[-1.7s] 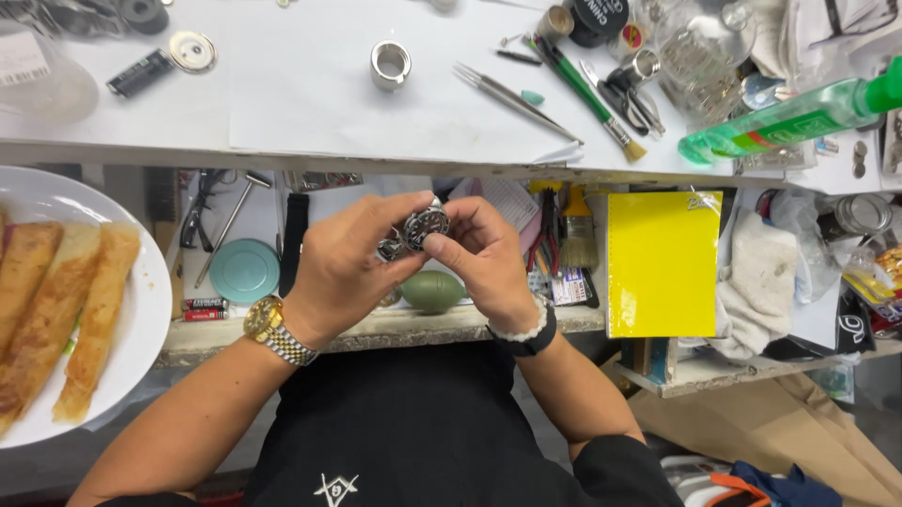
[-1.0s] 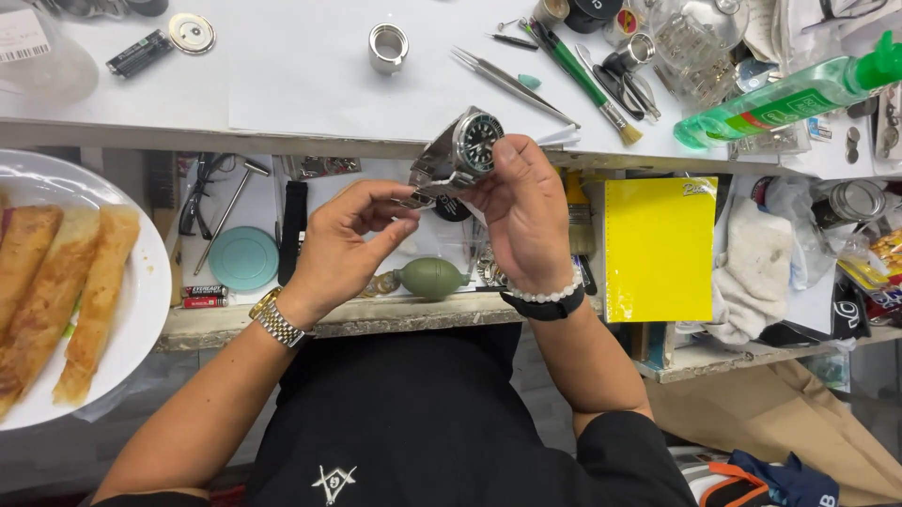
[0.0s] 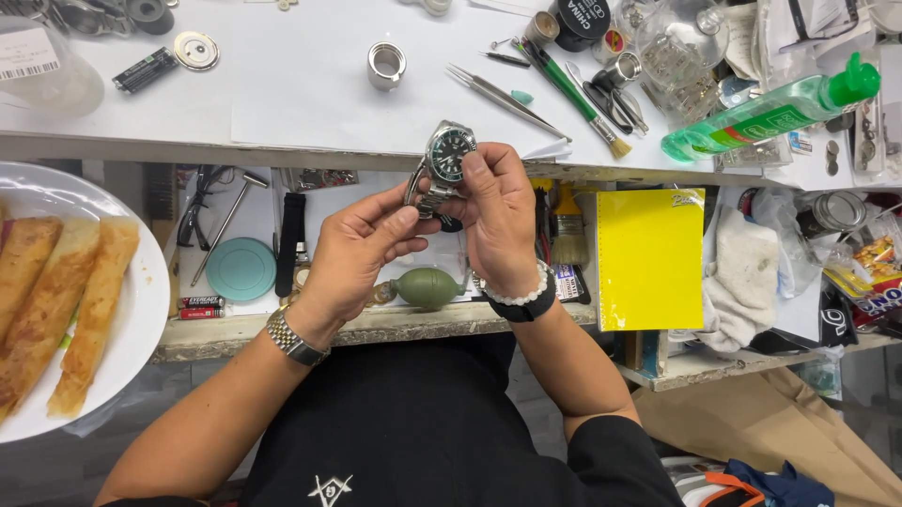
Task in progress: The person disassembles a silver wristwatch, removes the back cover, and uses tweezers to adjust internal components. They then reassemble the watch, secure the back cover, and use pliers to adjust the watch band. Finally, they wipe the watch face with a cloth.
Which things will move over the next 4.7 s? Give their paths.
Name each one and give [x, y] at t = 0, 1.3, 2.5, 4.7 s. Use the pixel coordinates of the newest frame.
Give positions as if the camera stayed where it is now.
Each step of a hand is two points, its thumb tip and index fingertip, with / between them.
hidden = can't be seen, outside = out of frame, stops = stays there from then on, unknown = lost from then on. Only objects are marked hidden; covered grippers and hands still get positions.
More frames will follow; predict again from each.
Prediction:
silver wristwatch with dark dial: [451, 154] [414, 213] [446, 93] [425, 87]
left hand: [414, 209]/[418, 184] [414, 230]/[390, 165] [388, 103]/[387, 8] [430, 93]/[417, 54]
right hand: [474, 156]/[463, 155] [435, 205]/[430, 193] [467, 92]/[467, 84] [407, 258]/[406, 245]

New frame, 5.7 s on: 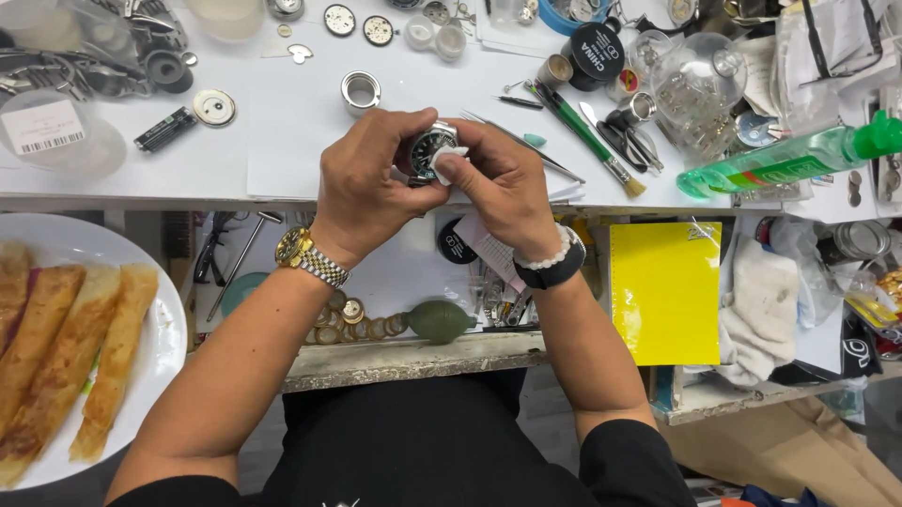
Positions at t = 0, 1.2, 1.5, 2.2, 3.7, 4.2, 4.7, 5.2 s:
silver wristwatch with dark dial: [430, 154] [421, 136] [419, 136] [425, 109] [403, 152] stops
small white wiping cloth: [448, 161] [455, 297] [454, 293] [451, 292] [451, 292] [451, 292] hidden hidden
thin-framed clear eyeglasses: hidden hidden hidden hidden hidden hidden [412, 356] [389, 282]
left hand: [458, 171]/[428, 117] [452, 165]/[400, 121] [439, 157]/[403, 101] [434, 133]/[420, 80] [173, 321]/[144, 245] unknown
right hand: [441, 157]/[442, 119] [450, 306]/[449, 288] [450, 304]/[453, 277] [448, 306]/[452, 277] [757, 482]/[702, 408] outside [497, 348]/[530, 334] [441, 281]/[433, 275]

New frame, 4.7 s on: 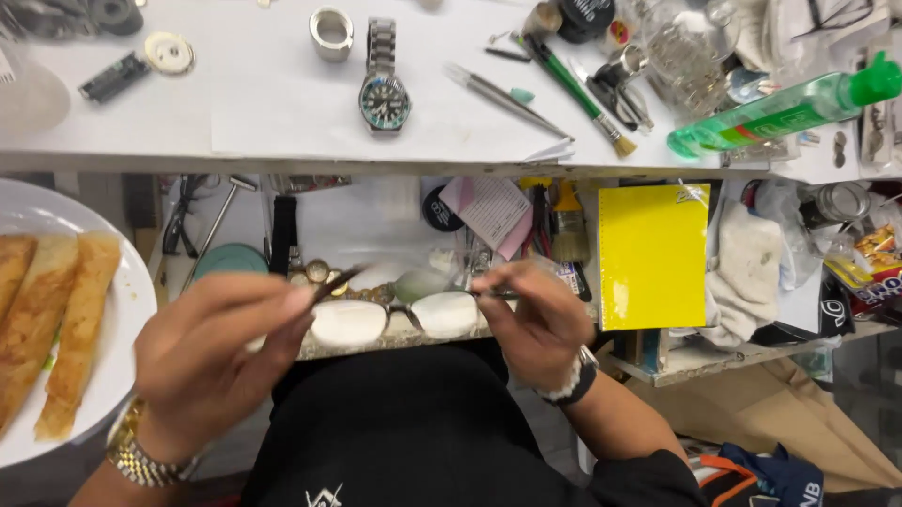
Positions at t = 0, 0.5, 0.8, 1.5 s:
thin-framed clear eyeglasses: [396, 313] [371, 248] stops
left hand: [306, 323]/[310, 299] [321, 246]/[328, 237] [328, 236]/[331, 229] [316, 235]/[320, 229]
right hand: [485, 305]/[520, 285] [425, 247]/[417, 240] [425, 252]/[411, 232] [436, 249]/[430, 233]

